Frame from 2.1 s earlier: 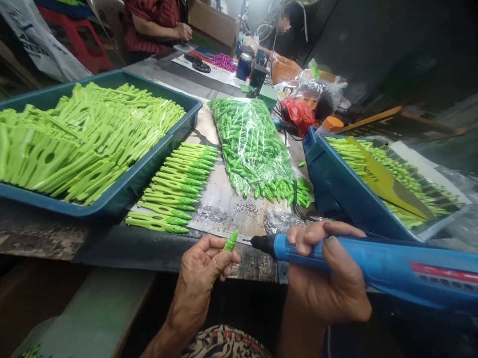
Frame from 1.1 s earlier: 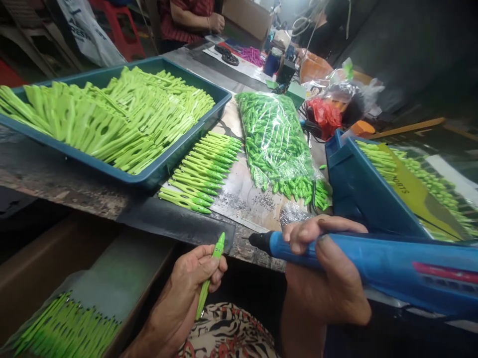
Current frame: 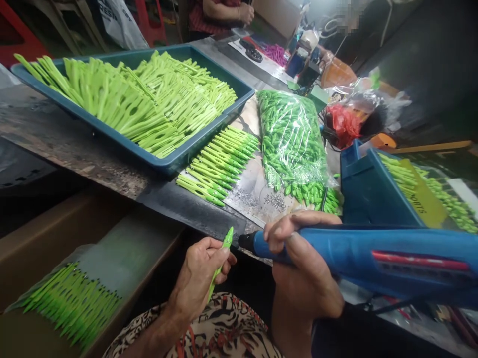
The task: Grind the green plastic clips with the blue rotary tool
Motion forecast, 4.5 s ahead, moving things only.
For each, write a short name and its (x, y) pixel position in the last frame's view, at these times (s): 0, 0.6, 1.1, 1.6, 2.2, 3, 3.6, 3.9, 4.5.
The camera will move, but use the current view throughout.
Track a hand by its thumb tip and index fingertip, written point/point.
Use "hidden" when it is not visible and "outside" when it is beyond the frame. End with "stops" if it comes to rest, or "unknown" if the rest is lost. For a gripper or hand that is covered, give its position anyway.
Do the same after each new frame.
blue rotary tool: (362, 257) (354, 256) (349, 255) (361, 265) (408, 286) (410, 283) (386, 276) (361, 261) (341, 243)
right hand: (291, 236)/(303, 220) (292, 238)/(304, 222) (274, 233)/(287, 224) (280, 249)/(291, 229) (334, 264)/(348, 241) (344, 261)/(355, 240) (315, 255)/(330, 235) (287, 239)/(302, 223) (276, 230)/(286, 214)

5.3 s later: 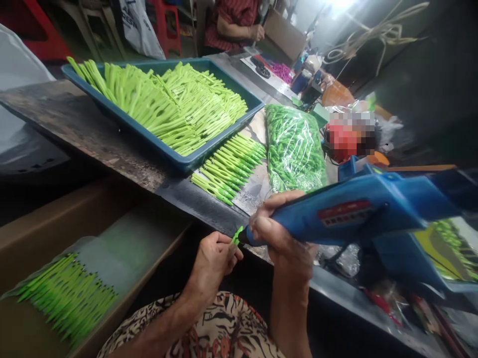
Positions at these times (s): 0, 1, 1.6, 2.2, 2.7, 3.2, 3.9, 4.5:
blue rotary tool: (329, 214) (396, 270) (402, 264) (365, 227) (357, 223) (366, 229) (403, 250) (410, 252)
pair of green plastic clips: hidden hidden hidden hidden (253, 173) (252, 230) stops
left hand: (244, 241)/(235, 247) (228, 189)/(228, 185) (230, 171)/(234, 175) (236, 164)/(243, 164) (265, 181)/(262, 178) (277, 214)/(265, 216) (268, 218)/(271, 225) (268, 218)/(269, 225)
right hand: (260, 216)/(272, 206) (350, 255)/(344, 238) (351, 246)/(355, 235) (322, 201)/(331, 202) (315, 199)/(323, 200) (322, 203)/(331, 203) (353, 226)/(366, 220) (358, 229)/(370, 221)

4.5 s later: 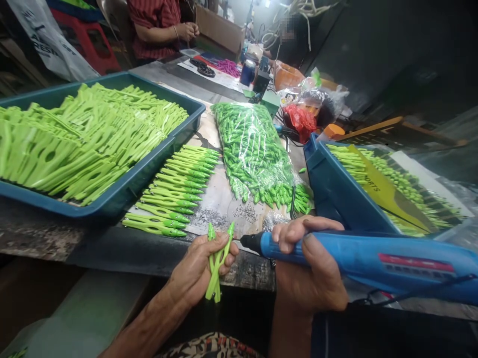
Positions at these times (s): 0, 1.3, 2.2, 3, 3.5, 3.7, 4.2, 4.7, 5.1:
blue rotary tool: (363, 260) (380, 275) (371, 271) (366, 268) (355, 277) (340, 280) (321, 287) (298, 285) (289, 287)
pair of green plastic clips: (216, 262) (209, 272) (210, 275) (210, 277) (192, 295) (187, 310) (184, 319) (185, 309) (185, 307)
left hand: (232, 237)/(233, 246) (222, 244)/(220, 252) (223, 252)/(228, 256) (223, 253)/(225, 258) (210, 271)/(213, 274) (207, 283)/(210, 287) (205, 288)/(208, 294) (205, 280)/(206, 289) (206, 281)/(205, 290)
right hand: (308, 239)/(318, 226) (328, 255)/(336, 236) (314, 251)/(322, 235) (310, 251)/(319, 235) (295, 258)/(305, 238) (280, 260)/(289, 240) (262, 270)/(269, 250) (236, 276)/(247, 252) (229, 276)/(241, 252)

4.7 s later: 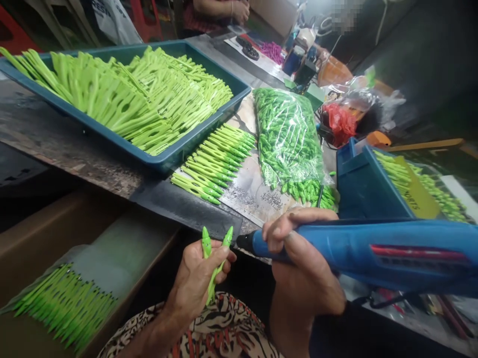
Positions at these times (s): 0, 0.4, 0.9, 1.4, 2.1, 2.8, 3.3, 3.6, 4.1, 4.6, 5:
blue rotary tool: (358, 251) (352, 249) (342, 235) (379, 272) (391, 275) (377, 265) (369, 261) (369, 260) (371, 261) (376, 260) (377, 258)
pair of green plastic clips: (213, 262) (213, 260) (214, 258) (215, 258) (219, 244) (220, 245) (219, 244) (218, 243) (216, 244) (215, 246) (205, 257)
left hand: (233, 243)/(230, 251) (234, 244)/(230, 252) (234, 244)/(232, 255) (233, 248)/(229, 249) (230, 235)/(230, 232) (233, 238)/(232, 235) (233, 237)/(232, 237) (230, 237)/(232, 238) (227, 238)/(226, 237) (227, 237)/(228, 238) (222, 242)/(220, 246)
right hand: (288, 236)/(301, 219) (285, 234)/(296, 218) (272, 218)/(285, 215) (293, 254)/(303, 233) (316, 254)/(330, 234) (310, 247)/(324, 228) (306, 246)/(320, 226) (306, 244)/(320, 225) (310, 245)/(320, 224) (312, 245)/(323, 225) (308, 242)/(322, 226)

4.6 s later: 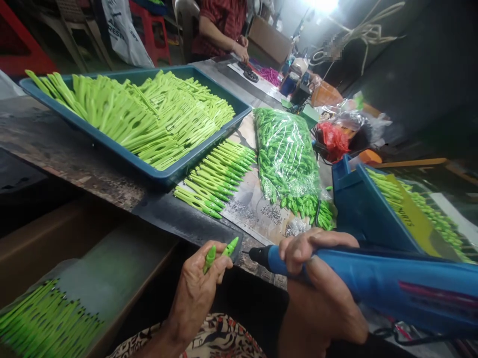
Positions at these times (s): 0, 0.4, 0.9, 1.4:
blue rotary tool: (376, 280) (377, 279) (375, 279) (362, 277)
pair of green plastic clips: (215, 262) (205, 274) (199, 277) (205, 272)
left hand: (228, 253)/(228, 254) (222, 258)/(220, 262) (217, 257)/(217, 267) (221, 255)/(219, 265)
right hand: (315, 264)/(324, 243) (311, 261)/(324, 244) (310, 261)/(325, 244) (304, 268)/(311, 244)

